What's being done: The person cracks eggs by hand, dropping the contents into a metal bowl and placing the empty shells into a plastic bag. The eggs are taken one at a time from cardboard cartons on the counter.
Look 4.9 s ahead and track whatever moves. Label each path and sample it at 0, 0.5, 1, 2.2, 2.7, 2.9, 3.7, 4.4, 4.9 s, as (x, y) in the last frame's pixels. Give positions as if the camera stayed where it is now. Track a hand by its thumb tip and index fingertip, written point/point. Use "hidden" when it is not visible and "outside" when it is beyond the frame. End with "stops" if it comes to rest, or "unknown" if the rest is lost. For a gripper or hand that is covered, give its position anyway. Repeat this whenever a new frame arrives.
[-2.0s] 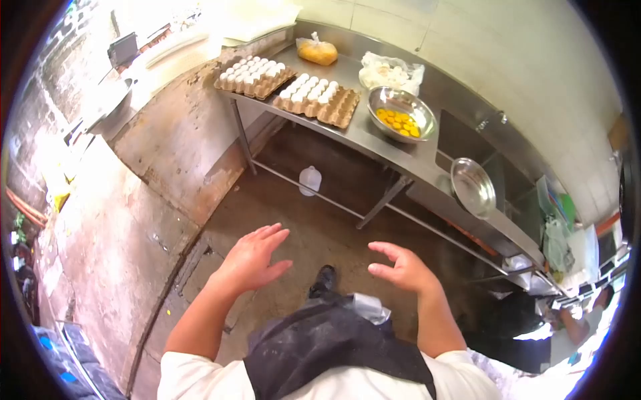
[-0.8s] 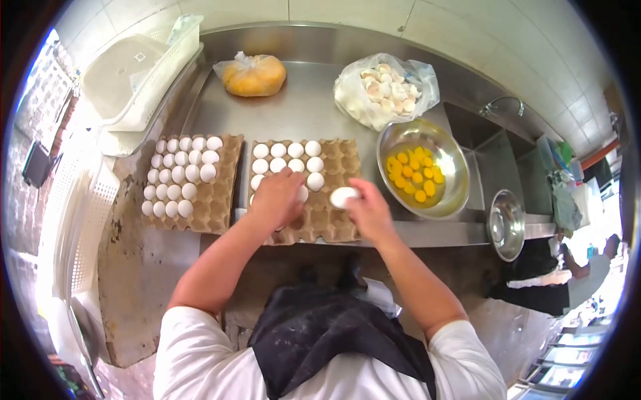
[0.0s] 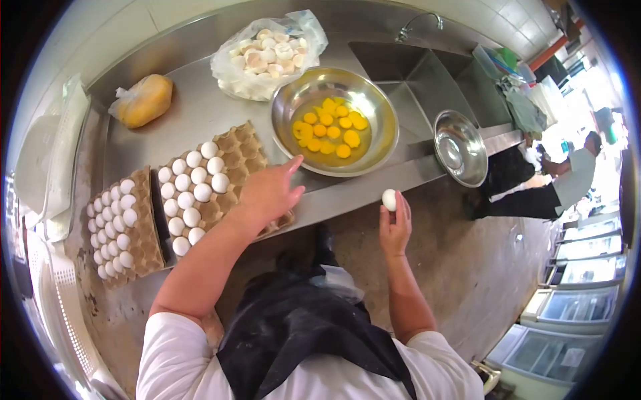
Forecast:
white egg: (390, 200) (408, 179) (338, 104) (330, 64) (327, 60) (294, 32) hidden hidden hidden
white egg: hidden hidden hidden (310, 79) (308, 79) (274, 72) (380, 183) (388, 161) (335, 103)
left hand: (298, 188)/(299, 157) (296, 174)/(295, 160) (338, 134)/(332, 115) (319, 107)/(316, 96) (320, 111)/(316, 92) (296, 101)/(272, 77) (272, 148)/(293, 147) (324, 180)/(320, 154) (327, 128)/(326, 112)
right hand: (385, 205)/(400, 189) (398, 194)/(414, 178) (359, 115)/(333, 126) (331, 90)/(323, 105) (329, 91)/(319, 103) (298, 50)/(288, 62) (375, 199)/(387, 180) (390, 169)/(388, 157) (349, 106)/(326, 124)

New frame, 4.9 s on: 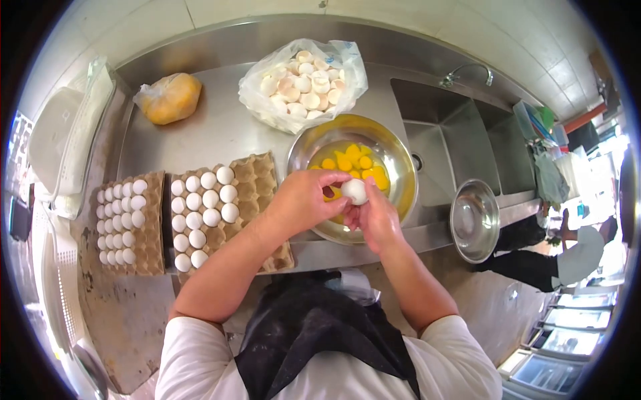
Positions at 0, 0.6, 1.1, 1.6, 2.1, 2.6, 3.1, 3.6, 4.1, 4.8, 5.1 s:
white egg: (355, 192) (352, 174) (333, 162) hidden hidden hidden hidden hidden hidden hidden hidden
white egg: (229, 212) (229, 212) (229, 212) (229, 212) (226, 214) (409, 260) (399, 258) (364, 218) (353, 195) (356, 168) (338, 189)
white egg: (211, 217) (211, 217) (211, 217) (211, 217) (212, 217) (254, 265) (267, 267) (334, 215) (327, 198) (317, 173) (314, 198)
left hand: (344, 198)/(347, 178) (339, 180)/(345, 164) (318, 184)/(306, 149) (192, 232)/(183, 218) (206, 226)/(204, 211) (239, 259)/(256, 244) (283, 244)/(297, 240) (357, 229)/(357, 204) (348, 202)/(345, 183) (333, 176)/(333, 159) (330, 196)/(330, 176)
right hand: (372, 176)/(345, 186) (362, 168)/(355, 172) (347, 148)/(328, 156) (235, 216)/(233, 197) (228, 222)/(223, 203) (411, 261)/(404, 252) (392, 261)/(412, 251) (385, 204)/(356, 210) (367, 179)/(347, 191) (369, 163)/(372, 160) (346, 170)/(328, 183)

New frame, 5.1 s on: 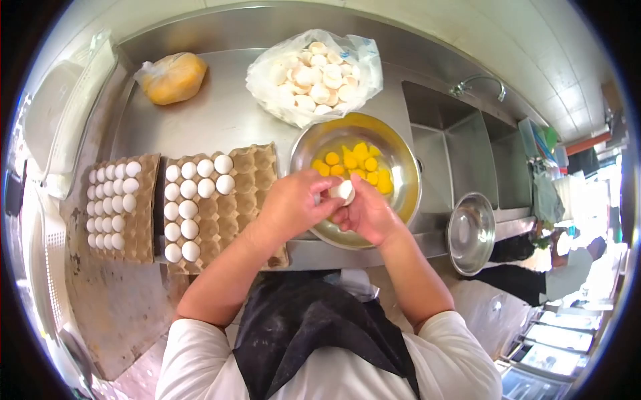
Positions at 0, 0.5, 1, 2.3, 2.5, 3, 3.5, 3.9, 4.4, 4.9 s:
white egg: (317, 198) (264, 230) (361, 258) (348, 193) (349, 185) (353, 176) (359, 165) (364, 161) (361, 166) (337, 141)
left hand: (335, 198)/(337, 178) (228, 191)/(267, 187) (266, 227)/(293, 219) (341, 202)/(342, 177) (346, 197)/(347, 171) (348, 185)/(349, 161) (348, 173)/(354, 148) (351, 165)/(357, 140) (351, 175)/(351, 142) (331, 156)/(316, 119)
right hand: (353, 173)/(332, 184) (295, 158)/(305, 128) (352, 266)/(371, 245) (367, 181)/(344, 183) (367, 173)/(346, 175) (368, 164)/(350, 171) (374, 154)/(358, 157) (382, 151)/(365, 151) (374, 157)/(357, 155) (351, 125)/(326, 137)

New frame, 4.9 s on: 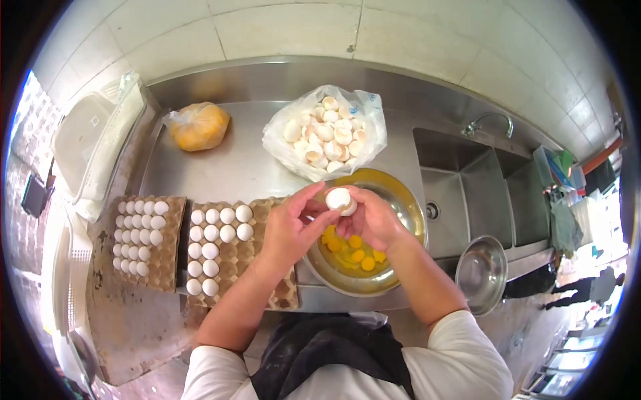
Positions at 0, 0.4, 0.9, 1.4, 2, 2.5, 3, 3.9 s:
metal bowl of egg yolks: (363, 233) (363, 233) (360, 234) (350, 235) (352, 235) (351, 235) (347, 240) (347, 240)
white egg: (244, 232) (244, 232) (244, 232) (244, 232) (244, 232) (244, 232) (244, 231) (396, 293)
white egg: (227, 233) (227, 233) (227, 233) (227, 233) (227, 233) (227, 233) (228, 248) (231, 282)
left hand: (333, 215)/(320, 182) (305, 250)/(309, 230) (305, 279)/(316, 262) (290, 297)/(283, 269) (212, 275)/(184, 253) (205, 252)/(187, 235) (225, 237)/(227, 229) (224, 263)/(236, 262)
right hand: (352, 186)/(331, 197) (372, 152)/(381, 144) (406, 227)/(421, 213) (393, 229)/(410, 212) (401, 233)/(407, 227) (399, 248)/(397, 249) (250, 239)/(246, 229) (400, 298)/(384, 291)

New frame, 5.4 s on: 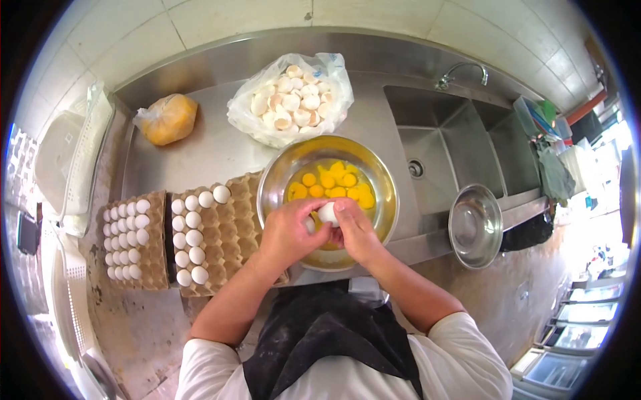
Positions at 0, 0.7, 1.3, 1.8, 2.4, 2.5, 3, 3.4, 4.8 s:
white egg: (330, 213) (326, 200) (322, 198) (328, 189) hidden hidden hidden hidden hidden
white egg: (309, 225) (305, 209) (296, 203) (302, 201) (263, 231) (277, 238) (406, 267) (399, 265) (326, 209)
left hand: (328, 224)/(325, 201) (322, 207)/(319, 189) (311, 203)/(315, 186) (325, 200)/(320, 174) (227, 199)/(261, 192) (242, 204)/(278, 200) (271, 226)/(292, 219) (290, 238)/(302, 223) (322, 216)/(318, 197)
right hand: (340, 201)/(326, 206) (336, 186)/(325, 195) (333, 188)/(326, 198) (334, 181)/(322, 185) (280, 221)/(275, 187) (283, 254)/(277, 222) (398, 271)/(416, 257) (390, 271)/(406, 258) (337, 195)/(322, 203)

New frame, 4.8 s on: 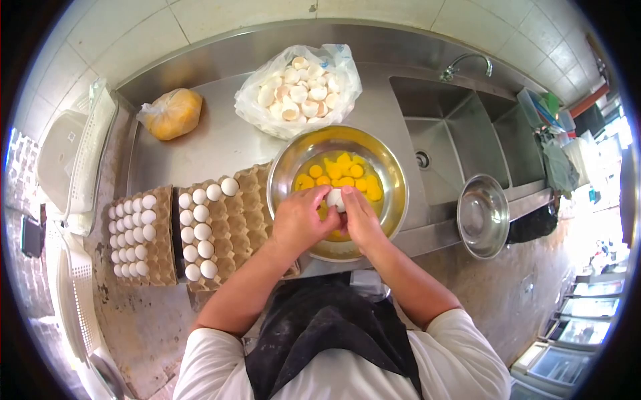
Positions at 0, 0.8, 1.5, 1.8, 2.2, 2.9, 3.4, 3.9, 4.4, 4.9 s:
white egg: (229, 186) (229, 186) (229, 186) (229, 186) (220, 176) (410, 262) (387, 234) (358, 206) (350, 202) (348, 204)
white egg: (213, 192) (213, 192) (213, 192) (213, 192) (217, 190) (269, 256) (321, 239) (327, 213) (323, 210) (319, 214)
left hand: (334, 205)/(329, 186) (314, 202)/(318, 186) (265, 222)/(247, 195) (204, 227)/(191, 210) (210, 197)/(212, 186) (269, 236)/(282, 228) (346, 250)/(347, 221) (352, 217)/(350, 198) (346, 207)/(344, 195) (335, 202)/(336, 198)
right hand: (348, 185)/(332, 193) (343, 190)/(346, 182) (311, 90)/(321, 89) (218, 190)/(214, 179) (218, 175)/(222, 166) (404, 266)/(418, 254) (403, 234)/(386, 221) (373, 197)/(357, 195) (363, 190)/(349, 197) (359, 190)/(344, 200)

